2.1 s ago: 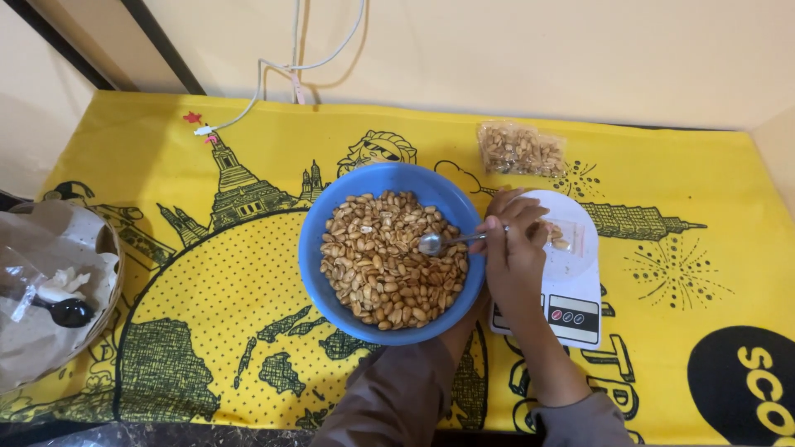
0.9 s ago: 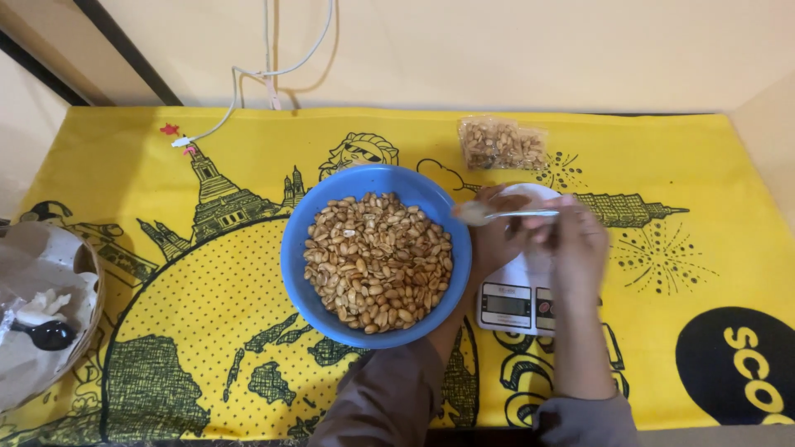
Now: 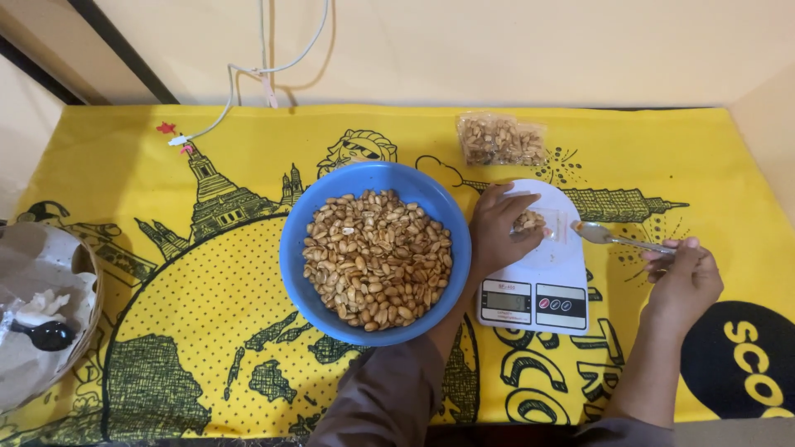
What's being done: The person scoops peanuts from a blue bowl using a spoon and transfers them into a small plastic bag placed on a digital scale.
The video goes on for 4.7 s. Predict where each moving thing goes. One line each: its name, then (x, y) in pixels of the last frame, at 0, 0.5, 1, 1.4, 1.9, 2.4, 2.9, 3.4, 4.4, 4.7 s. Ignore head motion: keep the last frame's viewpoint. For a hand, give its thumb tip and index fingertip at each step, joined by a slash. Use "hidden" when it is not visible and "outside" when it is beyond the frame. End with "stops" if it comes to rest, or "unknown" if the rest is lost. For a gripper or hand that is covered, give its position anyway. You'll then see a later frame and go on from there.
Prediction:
metal spoon: (625, 241) (617, 241) (620, 242) (611, 241) (601, 238) (614, 240) (622, 240) (619, 244) (408, 296) (412, 299)
left hand: (546, 231)/(538, 198) (546, 235)/(540, 198) (544, 236)/(542, 200) (542, 236)/(541, 200) (542, 234)/(540, 201) (543, 235)/(541, 201) (540, 224)/(537, 198) (537, 220)/(535, 200) (532, 216)/(532, 200) (532, 224)/(534, 202)
right hand: (694, 239)/(667, 245) (682, 237)/(655, 243) (685, 238)/(658, 244) (672, 239)/(646, 244) (653, 237)/(631, 242) (673, 242)/(645, 245) (699, 245)/(670, 251) (699, 246)/(669, 255) (449, 309)/(439, 297) (554, 234)/(563, 233)

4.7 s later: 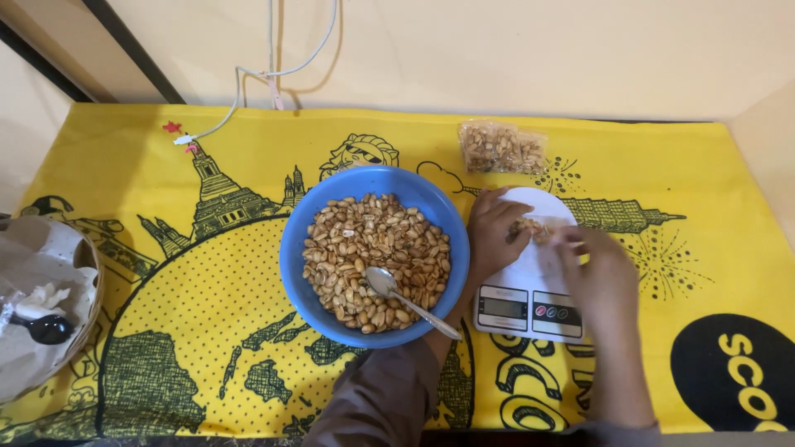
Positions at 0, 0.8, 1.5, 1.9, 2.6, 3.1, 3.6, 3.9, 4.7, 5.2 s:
small plastic bag of peanuts: (538, 231) (548, 220) (576, 217) (565, 222) stops
left hand: (530, 231)/(532, 210) (544, 232)/(548, 206) (572, 229)/(572, 213) (562, 215)/(560, 212) (552, 216)/(556, 208) (559, 213)/(558, 198) (551, 212)/(536, 182) (553, 212)/(534, 179) (556, 217)/(534, 188) (553, 221)/(536, 192)
right hand: (551, 242)/(560, 241) (565, 222)/(577, 201) (585, 218)/(615, 197) (561, 227)/(576, 209) (572, 227)/(572, 218) (573, 221)/(575, 214) (577, 219)/(578, 211) (581, 219)/(579, 212) (565, 223)/(567, 215) (562, 221)/(567, 217)

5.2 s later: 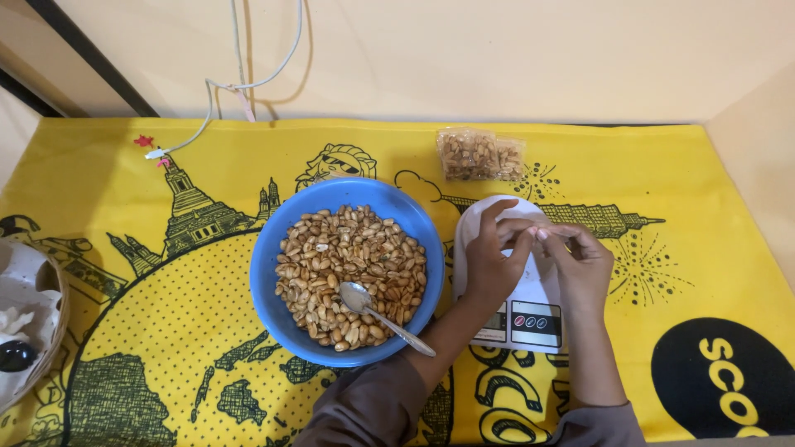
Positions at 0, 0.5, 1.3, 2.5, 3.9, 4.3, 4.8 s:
small plastic bag of peanuts: (537, 236) (539, 235) (543, 239) (538, 230) (540, 224) (538, 218) (553, 214)
left hand: (529, 232)/(511, 203) (526, 227)/(503, 203) (527, 224)/(502, 204) (538, 234)/(523, 209) (540, 238)/(525, 213) (531, 220)/(520, 203) (540, 238)/(533, 214)
right hand: (539, 232)/(544, 227) (550, 233)/(543, 228) (560, 235)/(562, 224) (543, 245)/(549, 230) (559, 236)/(566, 208) (540, 251)/(555, 213) (548, 242)/(569, 219)

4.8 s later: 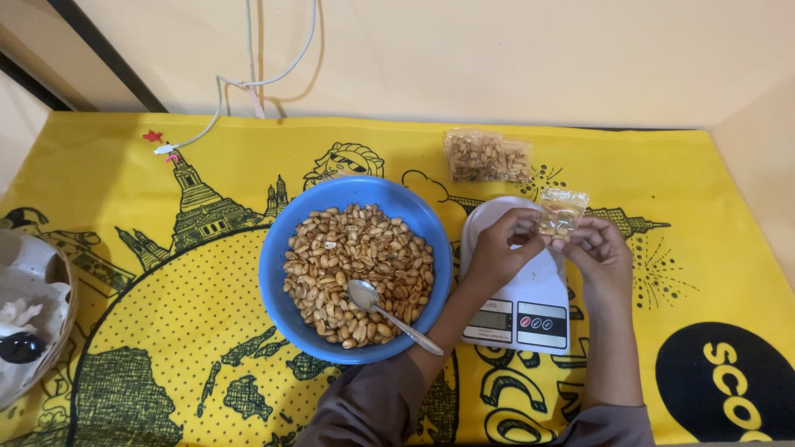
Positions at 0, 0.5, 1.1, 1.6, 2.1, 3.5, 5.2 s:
small plastic bag of peanuts: (560, 215) (559, 220) (561, 215) (550, 211) (551, 209) (557, 223) (602, 220)
right hand: (554, 243)/(576, 221) (551, 248)/(565, 210) (565, 239)/(582, 209) (556, 240)/(571, 210) (557, 240)/(571, 207) (559, 239)/(579, 209) (606, 217)/(623, 204)

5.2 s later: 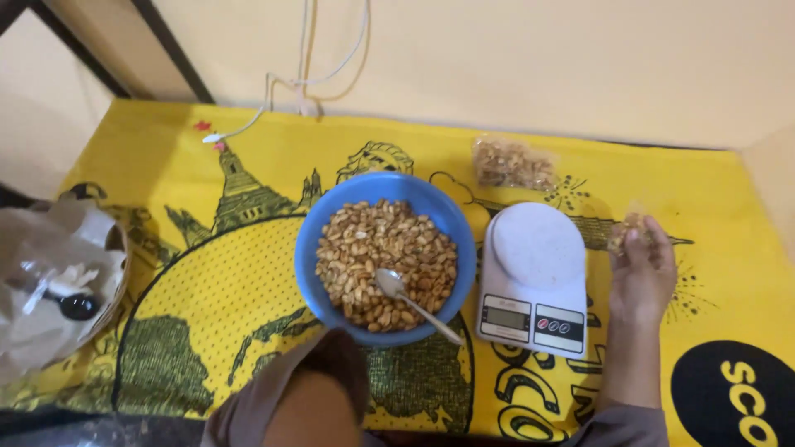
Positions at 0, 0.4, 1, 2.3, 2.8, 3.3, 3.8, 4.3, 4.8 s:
metal spoon: (416, 305) (416, 305) (416, 305) (416, 305) (416, 305) (413, 304) (441, 216) (440, 234) (436, 249)
small plastic bag of peanuts: (630, 232) (607, 193) (553, 171) (541, 168) (522, 167) stops
right hand: (633, 230)/(651, 219) (612, 198)/(632, 176) (555, 168)/(562, 155) (556, 164)/(554, 152) (530, 175)/(528, 169) (441, 334)/(439, 310) (475, 220)/(477, 205) (438, 242)/(424, 228) (444, 255)/(430, 247)

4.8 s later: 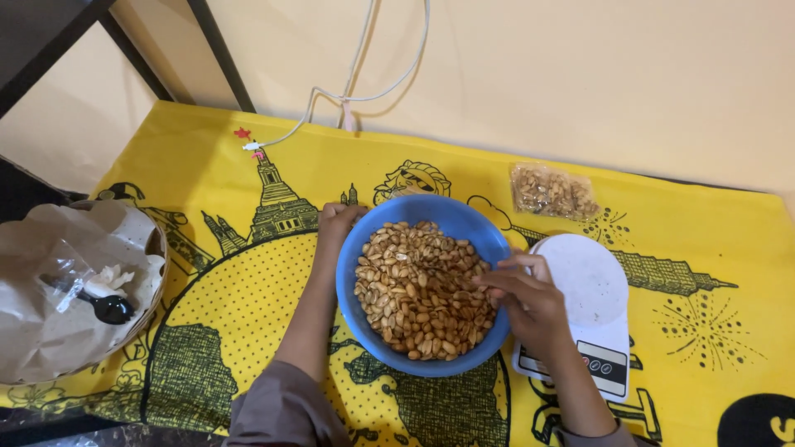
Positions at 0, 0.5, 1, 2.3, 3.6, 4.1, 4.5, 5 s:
small empty clear plastic bag: hidden hidden hidden (356, 205) (464, 290) (469, 281) (484, 274) (474, 312)
left hand: (363, 208)/(353, 211) (364, 214)/(355, 218) (365, 210)/(360, 224) (339, 209)/(332, 196) (446, 293)/(453, 288) (462, 299)/(462, 272) (470, 306)/(467, 298) (462, 299)/(447, 316)
right hand: (491, 285)/(477, 276) (494, 273)/(482, 263) (490, 296)/(476, 284) (518, 266)/(501, 266) (493, 297)/(484, 286) (489, 301)/(514, 281) (470, 314)/(496, 297) (473, 314)/(492, 309)

